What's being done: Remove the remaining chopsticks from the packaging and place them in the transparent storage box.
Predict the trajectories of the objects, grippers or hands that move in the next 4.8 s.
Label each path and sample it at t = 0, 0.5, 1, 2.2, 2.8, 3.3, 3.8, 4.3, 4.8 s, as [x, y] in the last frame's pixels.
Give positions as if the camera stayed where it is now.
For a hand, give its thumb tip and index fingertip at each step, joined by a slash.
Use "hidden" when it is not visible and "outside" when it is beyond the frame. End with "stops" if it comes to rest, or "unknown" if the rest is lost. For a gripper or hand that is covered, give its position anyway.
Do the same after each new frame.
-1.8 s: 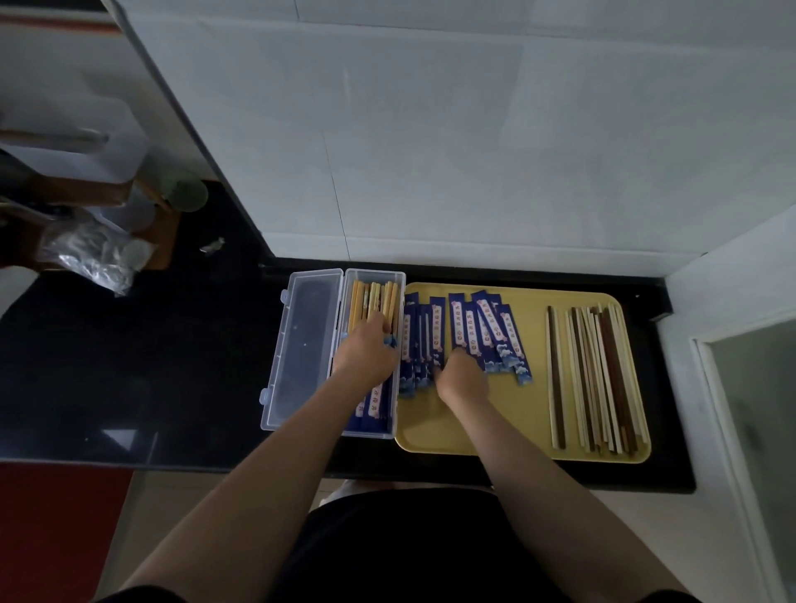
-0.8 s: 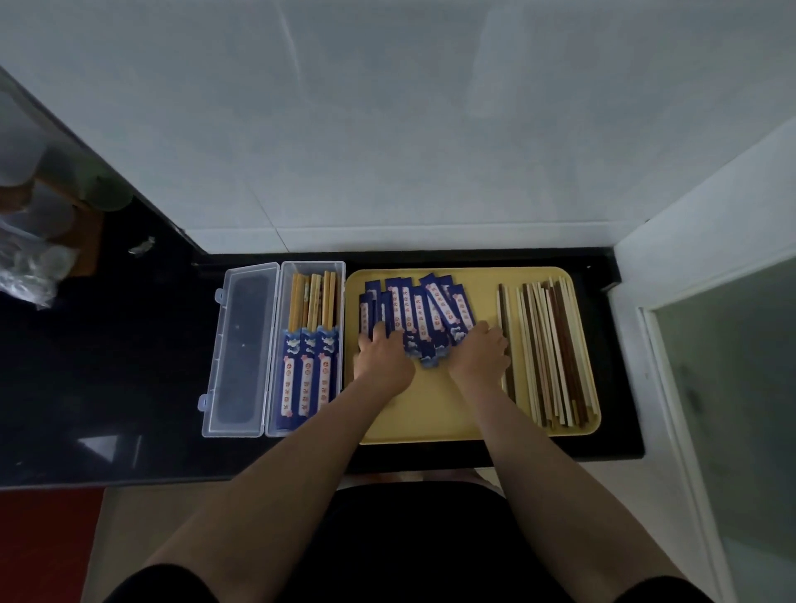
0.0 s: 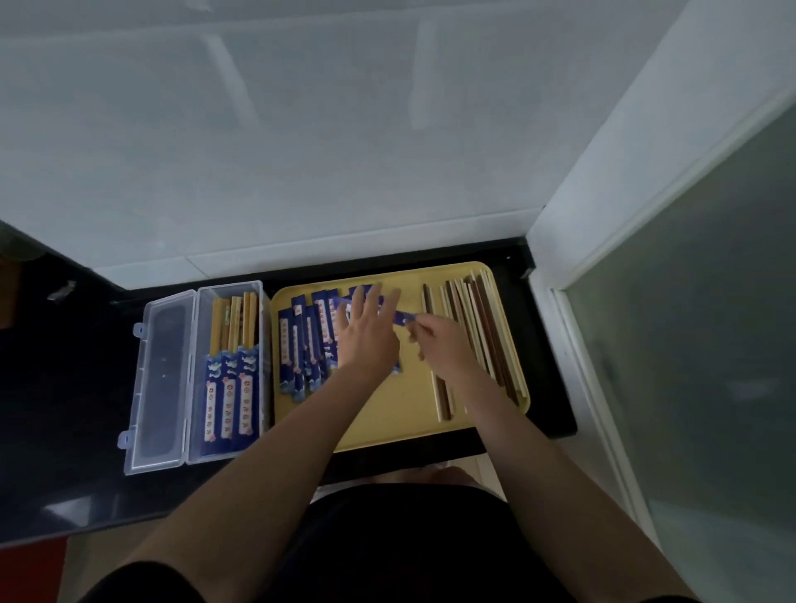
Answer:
blue paper chopstick sleeve: [398, 318] [411, 366] [423, 374] [413, 361] [412, 348] [423, 345] [436, 339] [422, 378] [422, 383]
dark brown chopstick: [435, 361] [435, 361] [438, 341] [505, 267] [511, 273] [508, 275] [482, 289] [425, 305] [415, 310]
dark brown chopstick: [463, 339] [463, 339] [463, 339] [463, 339] [463, 339] [463, 339] [463, 339] [463, 339] [449, 329]
left hand: [387, 329]/[392, 288] [421, 341]/[421, 353] [433, 346]/[438, 360] [444, 357]/[428, 366] [421, 365]/[414, 371] [432, 361]/[422, 367] [453, 351]/[441, 357] [429, 340]/[430, 347] [424, 346]/[428, 348]
right hand: [411, 320]/[406, 334] [445, 362]/[450, 363] [450, 362]/[450, 367] [520, 248]/[505, 258] [524, 260]/[512, 269] [526, 256]/[512, 264] [485, 280]/[476, 290] [470, 348]/[473, 357] [452, 352]/[455, 350]

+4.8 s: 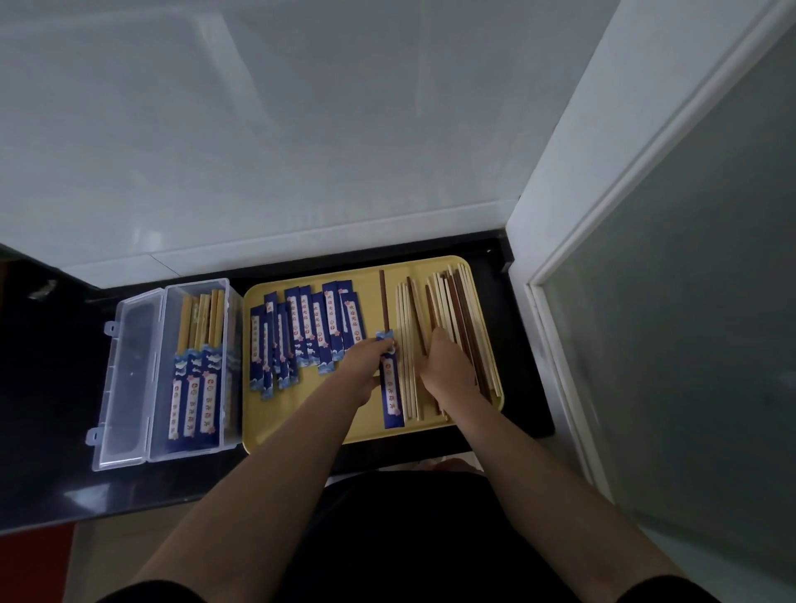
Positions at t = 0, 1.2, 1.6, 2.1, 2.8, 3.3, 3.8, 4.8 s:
blue paper chopstick sleeve: [391, 382] [361, 375] [373, 340] [369, 339] [248, 353] [223, 285] [207, 328] [217, 326]
dark brown chopstick: [384, 307] [378, 296] [395, 307] [399, 298] [344, 332] [287, 375] [188, 416] [213, 396]
dark brown chopstick: [419, 326] [416, 243] [438, 264] [398, 305] [309, 352] [241, 391] [160, 423] [217, 396]
left hand: [392, 344]/[397, 346] [375, 330]/[380, 330] [369, 326]/[388, 336] [373, 323]/[388, 335] [322, 318]/[324, 339] [225, 311]/[233, 315] [202, 348]/[198, 358] [207, 335]/[202, 342]
right hand: [422, 350]/[426, 348] [425, 257]/[420, 259] [448, 231]/[438, 243] [426, 234]/[437, 220] [354, 304]/[354, 313] [271, 338]/[257, 353] [222, 364]/[221, 375] [282, 343]/[277, 351]

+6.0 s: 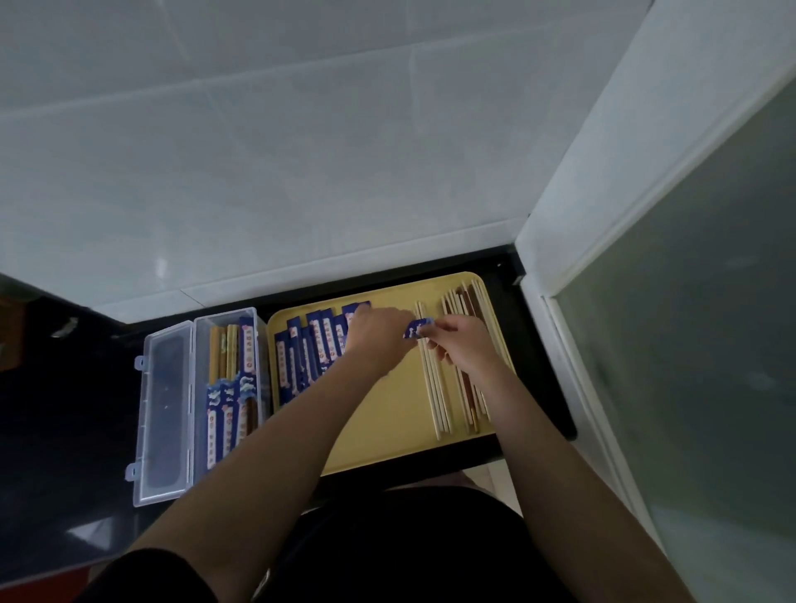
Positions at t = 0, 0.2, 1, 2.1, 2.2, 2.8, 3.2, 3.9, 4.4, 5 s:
blue paper chopstick sleeve: [415, 328] [404, 332] [367, 382] [374, 338] [378, 338] [379, 390] [373, 398] [358, 393] [342, 398] [344, 387]
pale bamboo chopstick: [442, 379] [442, 379] [417, 324] [402, 306] [407, 306] [428, 311] [389, 316] [370, 309] [372, 315] [386, 314]
pale bamboo chopstick: [437, 379] [437, 379] [437, 379] [437, 379] [437, 379] [437, 379] [437, 379] [413, 327] [419, 286] [427, 276]
left hand: [417, 331]/[405, 324] [402, 335]/[388, 346] [383, 354]/[380, 352] [380, 347]/[381, 332] [385, 349]/[385, 336] [402, 346]/[407, 354] [382, 356]/[389, 358] [368, 357]/[374, 354] [350, 355]/[368, 364] [357, 358]/[367, 364]
right hand: [421, 327]/[423, 333] [439, 339]/[439, 349] [416, 341]/[416, 320] [400, 313]/[391, 310] [403, 310]/[398, 314] [423, 309]/[419, 316] [434, 377]/[437, 374] [412, 338]/[405, 323] [442, 256]/[426, 270] [449, 249]/[433, 261]

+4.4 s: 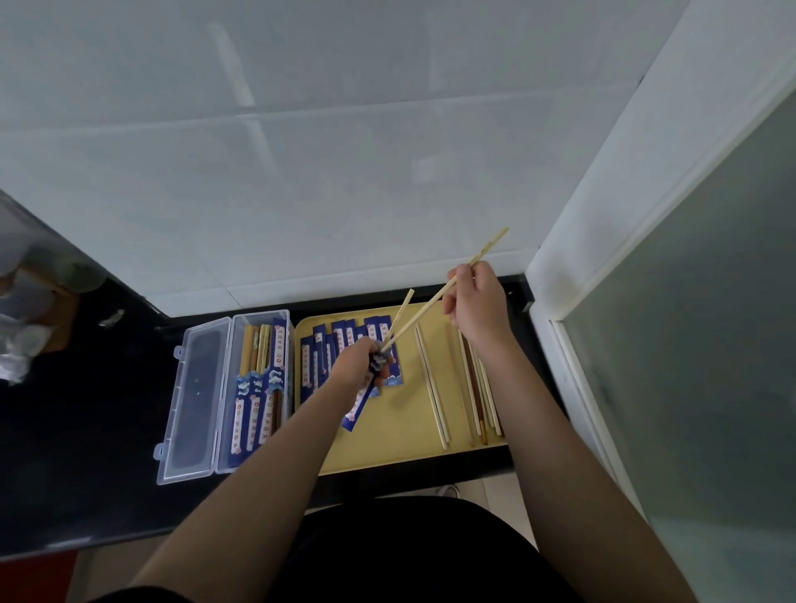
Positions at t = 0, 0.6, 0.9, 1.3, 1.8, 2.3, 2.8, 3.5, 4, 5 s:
blue paper chopstick sleeve: [279, 352] [279, 352] [279, 352] [279, 352] [279, 352] [279, 352] [279, 352] [279, 352] [279, 352] [299, 359]
dark brown chopstick: [276, 414] [276, 414] [276, 414] [276, 414] [276, 414] [276, 414] [276, 414] [276, 414] [276, 414] [277, 280]
dark brown chopstick: [280, 414] [280, 414] [280, 414] [280, 414] [280, 414] [280, 414] [280, 414] [280, 414] [280, 414] [281, 279]
blue paper chopstick sleeve: [364, 390] [368, 380] [367, 376] [367, 370] [353, 346] [292, 302] [253, 349] [251, 339] [251, 339] [255, 347]
pale bamboo chopstick: [398, 317] [410, 317] [409, 313] [412, 291] [381, 339] [350, 376] [246, 429] [253, 433] stops
pale bamboo chopstick: [444, 290] [451, 282] [449, 280] [415, 292] [382, 341] [351, 376] [248, 429] [257, 433] stops
left hand: [374, 353]/[391, 362] [381, 355]/[390, 361] [382, 352]/[390, 360] [383, 328]/[397, 342] [352, 343]/[359, 349] [294, 323]/[285, 325] [250, 367]/[249, 377] [256, 354]/[259, 361] [280, 373]/[269, 374] [261, 368]/[250, 368]
right hand: [465, 266]/[450, 277] [471, 260]/[456, 271] [467, 259]/[453, 270] [400, 309]/[395, 322] [396, 309]/[408, 281] [331, 349]/[324, 360] [309, 371]/[301, 381] [358, 377]/[376, 360] [333, 351]/[334, 342] [285, 340]/[299, 358]

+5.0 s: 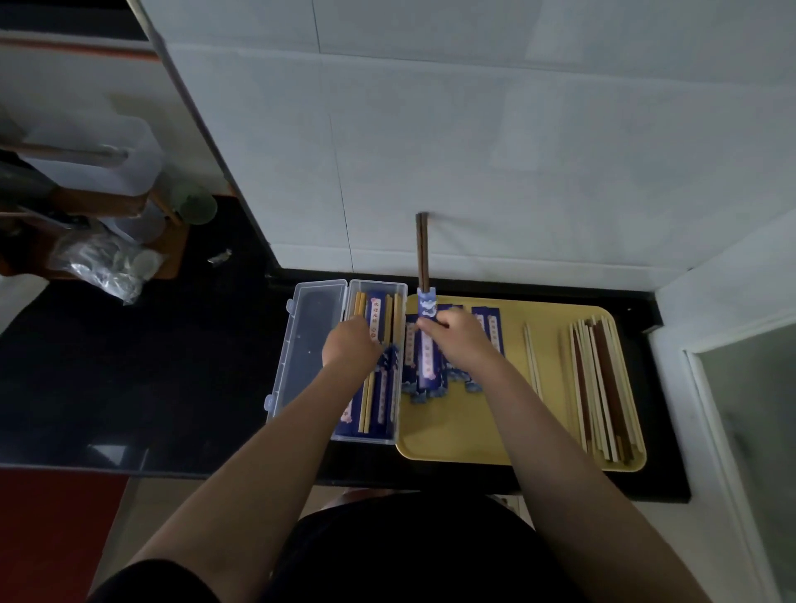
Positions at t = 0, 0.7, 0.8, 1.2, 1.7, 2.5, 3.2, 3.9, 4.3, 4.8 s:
blue paper chopstick sleeve: [428, 342] [388, 394] [391, 387] stops
dark brown chopstick: [420, 255] [395, 318] stops
dark brown chopstick: [425, 255] [398, 318] stops
blue paper chopstick sleeve: [376, 318] [362, 325] [363, 321] [371, 301] [374, 369] [377, 376] [379, 382] stops
pale bamboo chopstick: [364, 403] [364, 382] [369, 367] [443, 297] [403, 285] [381, 316] stops
pale bamboo chopstick: [369, 403] [369, 382] [374, 367] [443, 304] [408, 286] [386, 317] stops
blue paper chopstick sleeve: [495, 334] [495, 334] [495, 334] [495, 334] [495, 334] [495, 334] [534, 350] [494, 382] [496, 389] [506, 355]
pale bamboo chopstick: [534, 362] [534, 362] [534, 362] [534, 362] [534, 362] [534, 362] [534, 362] [551, 382] [609, 329] [647, 307]
left hand: [375, 340]/[366, 339] [364, 333]/[362, 343] [369, 329]/[372, 336] [392, 298]/[396, 309] [382, 334]/[385, 340] [409, 323]/[406, 331] [536, 349]/[530, 349] [517, 340]/[526, 361] [519, 350]/[532, 368] [506, 339]/[515, 359]
right hand: [417, 319]/[429, 341] [389, 363]/[405, 367] [390, 350]/[404, 345] [389, 297]/[391, 316] [388, 324]/[391, 333] [496, 366]/[511, 358] [550, 351]/[545, 366] [551, 404]/[550, 391] [600, 324]/[594, 318] [672, 286]/[662, 295]

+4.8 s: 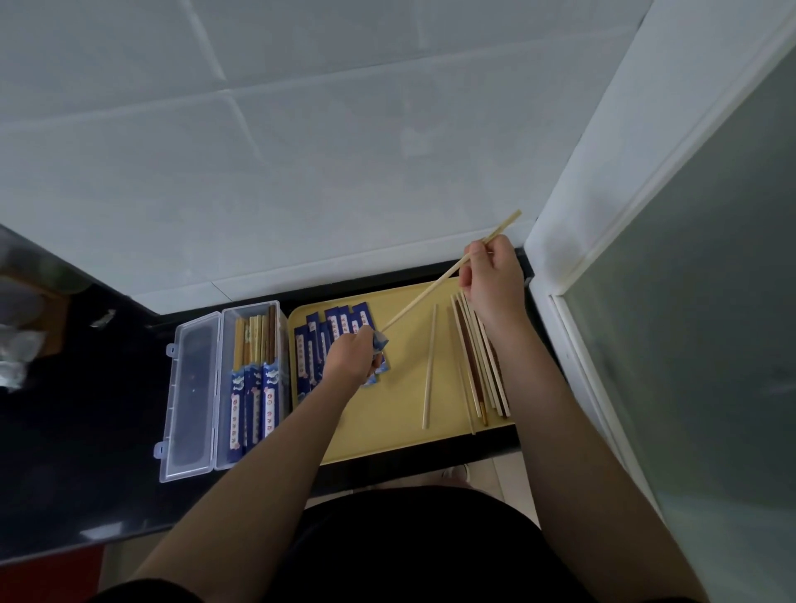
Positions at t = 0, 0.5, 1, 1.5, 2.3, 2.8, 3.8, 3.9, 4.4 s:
blue paper chopstick sleeve: [376, 344] [373, 378] [368, 381] [362, 376] [366, 357] [353, 361] [251, 421] [250, 420] hidden
pale bamboo chopstick: [450, 271] [407, 299] [384, 305] [370, 300] [402, 285] [382, 266] [244, 337] stops
pale bamboo chopstick: [429, 367] [429, 367] [429, 348] [406, 292] [421, 267] [388, 266] [249, 336] stops
left hand: [367, 330]/[374, 347] [394, 334]/[394, 350] [380, 346]/[385, 348] [371, 341]/[376, 337] [379, 326]/[390, 338] [379, 304]/[388, 318] [247, 378]/[252, 368] [247, 374]/[252, 368] [287, 339]/[291, 345]
right hand: [476, 245]/[467, 256] [416, 301]/[404, 317] [436, 374]/[438, 374] [404, 306]/[403, 302] [419, 264]/[403, 282] [375, 283]/[363, 300] [332, 384]/[347, 372] [338, 385]/[347, 377] [353, 368]/[352, 375]

